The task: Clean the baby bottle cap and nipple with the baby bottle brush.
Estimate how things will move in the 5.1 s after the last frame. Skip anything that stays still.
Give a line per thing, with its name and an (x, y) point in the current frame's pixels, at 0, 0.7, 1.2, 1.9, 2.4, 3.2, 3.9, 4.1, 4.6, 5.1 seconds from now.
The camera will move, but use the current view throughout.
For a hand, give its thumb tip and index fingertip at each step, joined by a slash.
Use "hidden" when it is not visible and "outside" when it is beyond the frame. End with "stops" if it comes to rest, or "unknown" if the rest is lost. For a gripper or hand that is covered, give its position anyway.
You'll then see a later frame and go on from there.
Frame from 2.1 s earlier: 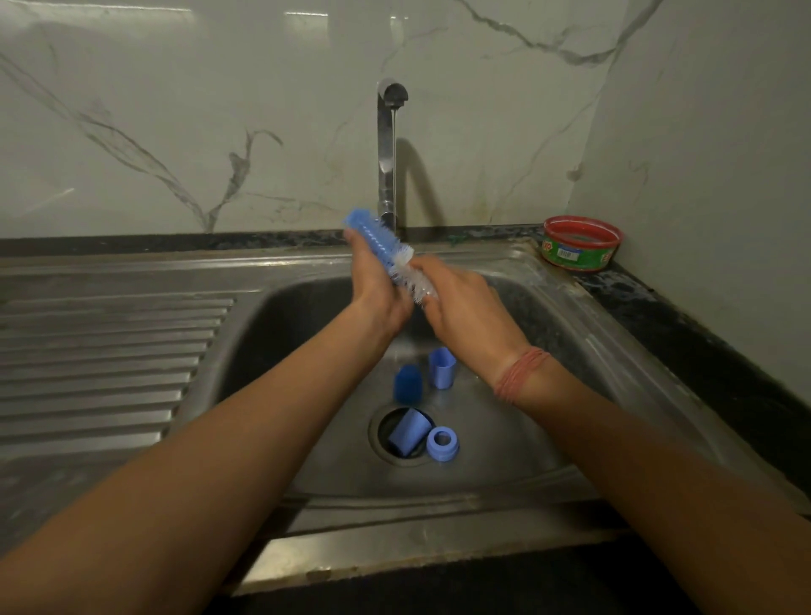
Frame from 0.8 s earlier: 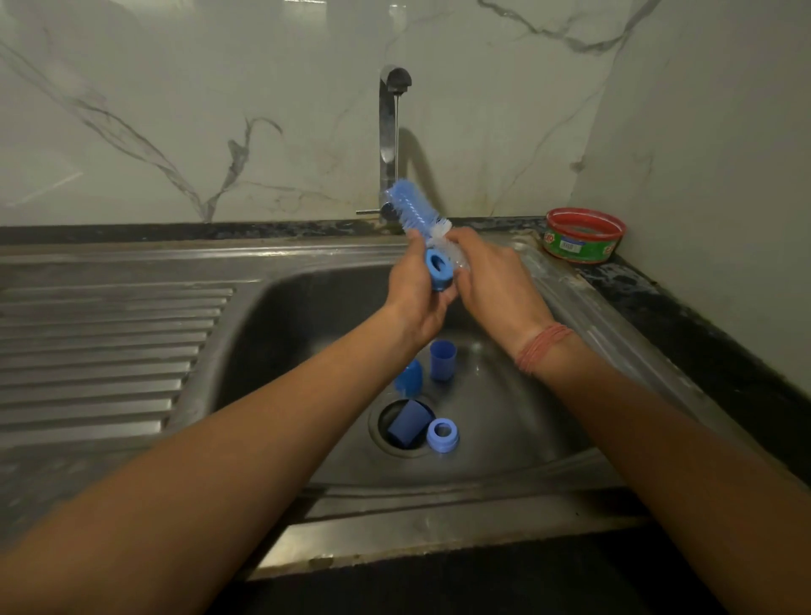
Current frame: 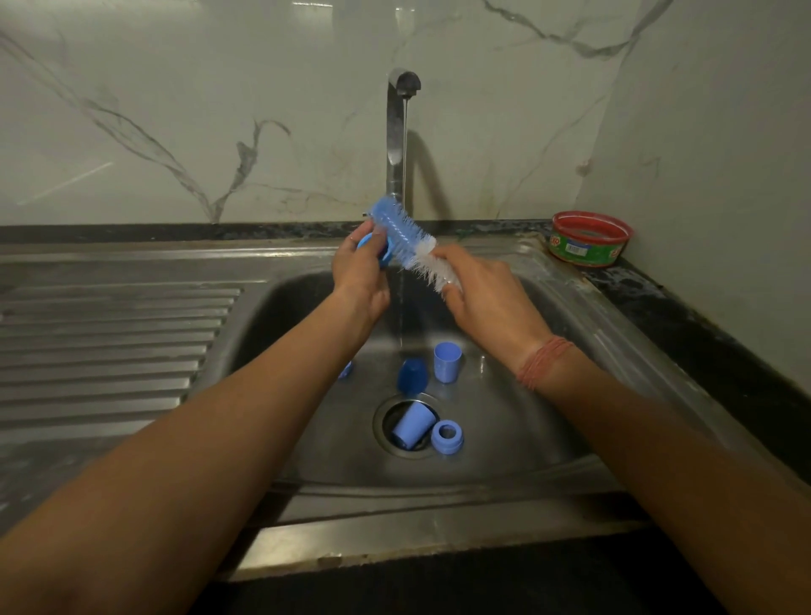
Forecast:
blue and white bottle brush: (427, 260) (433, 273) (442, 259) (422, 259) (426, 244) (429, 257) (438, 243) (434, 247) (441, 237) (439, 236)
bright blue bottle collar ring: (376, 247) (382, 232) (410, 231) (393, 235) (407, 218) (397, 238) (409, 218) (402, 230) (417, 210) (421, 212)
left hand: (385, 234)/(379, 228) (372, 211)/(374, 198) (405, 213)/(420, 221) (389, 217)/(399, 221) (392, 209)/(412, 218) (394, 206)/(415, 230) (397, 203)/(421, 217) (396, 203)/(419, 223) (406, 206)/(428, 210) (415, 217)/(425, 221)
right hand: (454, 281)/(433, 243) (460, 286)/(436, 252) (467, 274)/(447, 240) (459, 291)/(453, 243) (460, 269)/(440, 281) (455, 285)/(454, 233) (466, 256)/(455, 266) (461, 261)/(455, 254) (462, 258)/(459, 262) (472, 250)/(459, 242)

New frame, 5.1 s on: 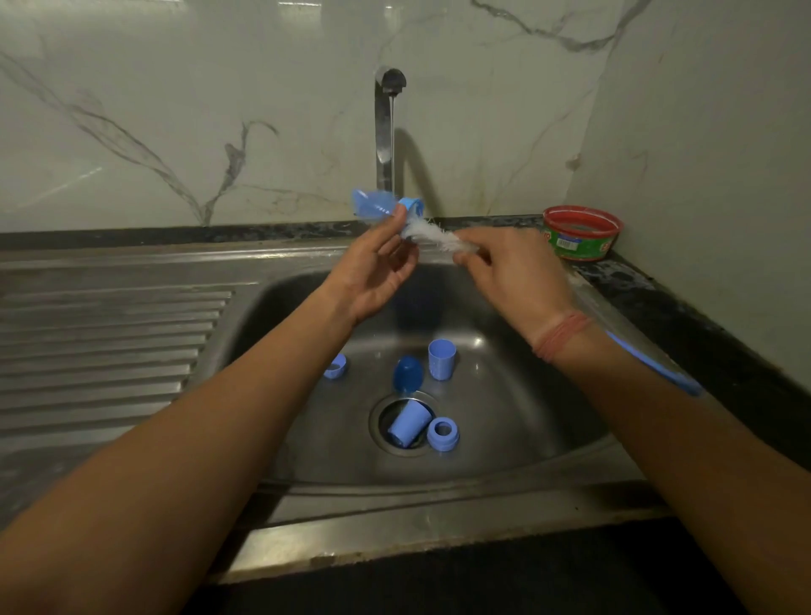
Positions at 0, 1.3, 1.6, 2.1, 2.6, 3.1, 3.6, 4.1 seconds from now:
blue and white bottle brush: (428, 233) (418, 241) (431, 234) (428, 246) (419, 252) (417, 261) (426, 256) (420, 260)
bright blue bottle collar ring: (411, 209) (399, 220) (401, 201) (402, 220) (368, 233) (357, 232) (353, 224) (357, 230)
left hand: (405, 215)/(414, 218) (401, 204)/(415, 226) (401, 211)/(411, 209) (395, 207)/(414, 220) (354, 208)/(377, 221) (341, 206)/(364, 219) (370, 204)/(374, 224) (352, 201)/(344, 216)
right hand: (461, 246)/(449, 238) (457, 258)/(438, 245) (451, 252)/(445, 254) (447, 257)/(439, 269) (447, 264)/(444, 274) (438, 280)/(435, 286) (444, 271)/(439, 278) (438, 276)/(430, 283)

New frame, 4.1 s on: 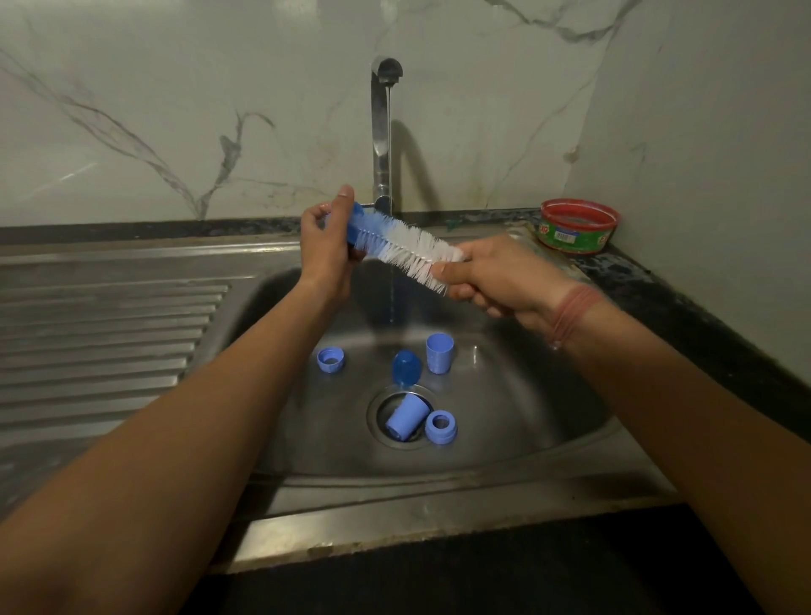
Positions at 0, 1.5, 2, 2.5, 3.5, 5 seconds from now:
blue and white bottle brush: (417, 252) (430, 244) (437, 248) (438, 250) (451, 252) (460, 230)
bright blue bottle collar ring: (354, 223) (355, 234) (358, 240) (353, 244) (358, 245) (337, 236)
left hand: (349, 194)/(341, 209) (359, 205)/(373, 209) (357, 210)/(369, 217) (357, 214)/(373, 230) (382, 242)/(386, 232) (365, 218)/(353, 230)
right hand: (435, 269)/(428, 276) (460, 253)/(446, 244) (467, 251)/(456, 246) (466, 259)/(470, 273) (481, 260)/(496, 280) (497, 245)/(512, 262)

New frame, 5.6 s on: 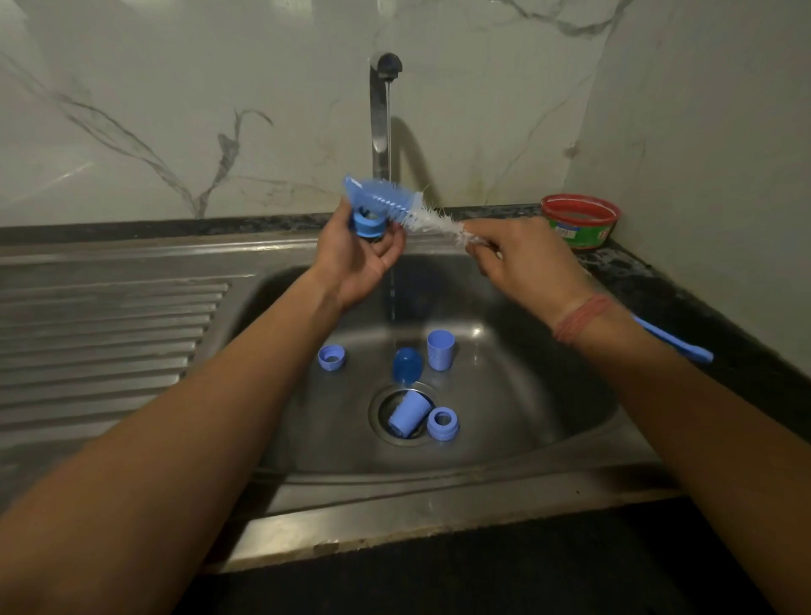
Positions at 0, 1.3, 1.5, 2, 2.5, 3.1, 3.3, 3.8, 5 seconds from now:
blue and white bottle brush: (431, 221) (422, 217) (439, 196) (428, 204) (415, 204) (439, 188) (424, 202) (441, 201) (437, 205)
bright blue bottle collar ring: (369, 223) (382, 226) (432, 235) (399, 228) (369, 215) (443, 229) (364, 209) (407, 218) (432, 226)
left hand: (358, 196)/(389, 202) (384, 193)/(411, 207) (432, 202)/(452, 214) (383, 187)/(415, 197) (344, 176)/(378, 186) (431, 194)/(454, 206) (365, 185)/(379, 195) (428, 217)/(427, 214) (437, 237)/(430, 218)
right hand: (472, 242)/(454, 236) (455, 238)/(441, 197) (467, 230)/(457, 185) (464, 223)/(448, 184) (459, 232)/(437, 189) (482, 221)/(461, 178) (470, 231)/(446, 190) (482, 229)/(455, 188) (475, 226)/(461, 195)

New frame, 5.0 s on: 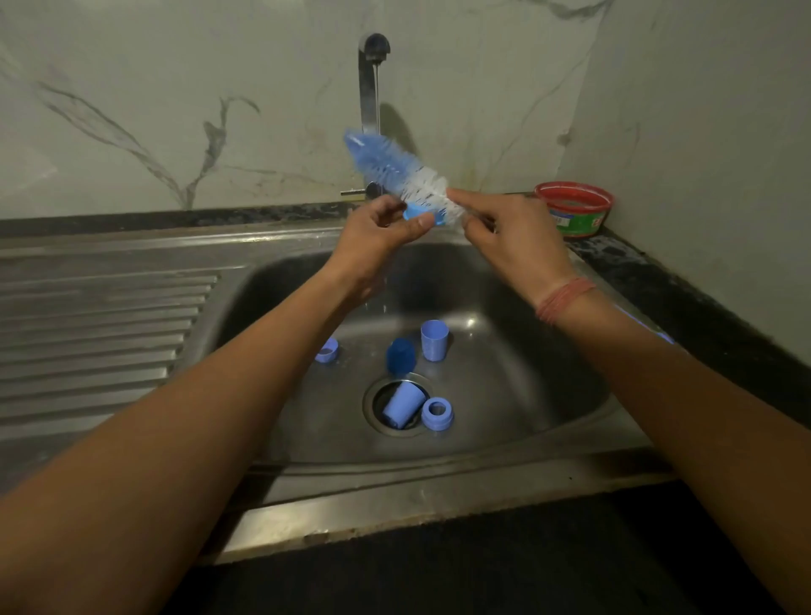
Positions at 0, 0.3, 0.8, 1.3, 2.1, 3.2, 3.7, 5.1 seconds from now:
blue and white bottle brush: (428, 191) (424, 180) (427, 198) (474, 199) (462, 202) (456, 207) (459, 208) (452, 221)
bright blue bottle collar ring: (423, 214) (418, 199) (404, 216) (372, 224) (377, 230) (381, 219) (380, 214) (381, 235)
left hand: (428, 225)/(422, 206) (401, 183)/(418, 189) (396, 187)/(408, 197) (363, 205)/(374, 217) (368, 206)/(384, 226) (400, 231)/(376, 204) (387, 205)/(387, 205) (372, 207)/(385, 226)
right hand: (466, 213)/(453, 182) (463, 209)/(451, 177) (459, 218)/(446, 185) (506, 220)/(493, 193) (494, 221)/(482, 197) (491, 223)/(477, 200) (493, 223)/(478, 201) (492, 237)/(475, 217)

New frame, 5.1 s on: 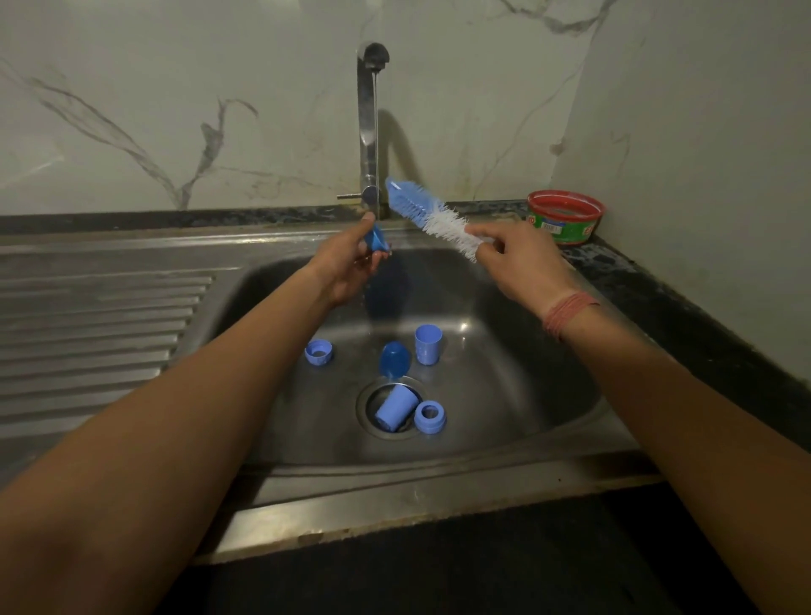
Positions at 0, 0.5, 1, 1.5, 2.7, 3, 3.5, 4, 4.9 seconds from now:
blue and white bottle brush: (447, 227) (453, 223) (457, 218) (465, 224) (396, 307) (296, 302) (207, 289) (382, 281) (407, 275)
bright blue bottle collar ring: (376, 240) (378, 238) (347, 197) (401, 281) outside outside outside stops
periwinkle bottle collar ring: (318, 351) (318, 351) (318, 351) (318, 351) (318, 351) (318, 351) (318, 351) (318, 351) (347, 322)
left hand: (368, 212)/(380, 231) (393, 240)/(387, 230) (364, 171)/(364, 203) (427, 268)/(419, 300) outside outside outside (304, 320)/(306, 305) (351, 329)/(349, 316)
right hand: (486, 243)/(470, 223) (492, 241)/(474, 221) (493, 237)/(478, 215) (497, 244)/(485, 225) (426, 325)/(416, 306) (324, 332)/(308, 293) (250, 314)/(225, 277) (412, 307)/(396, 270) (436, 288)/(427, 284)

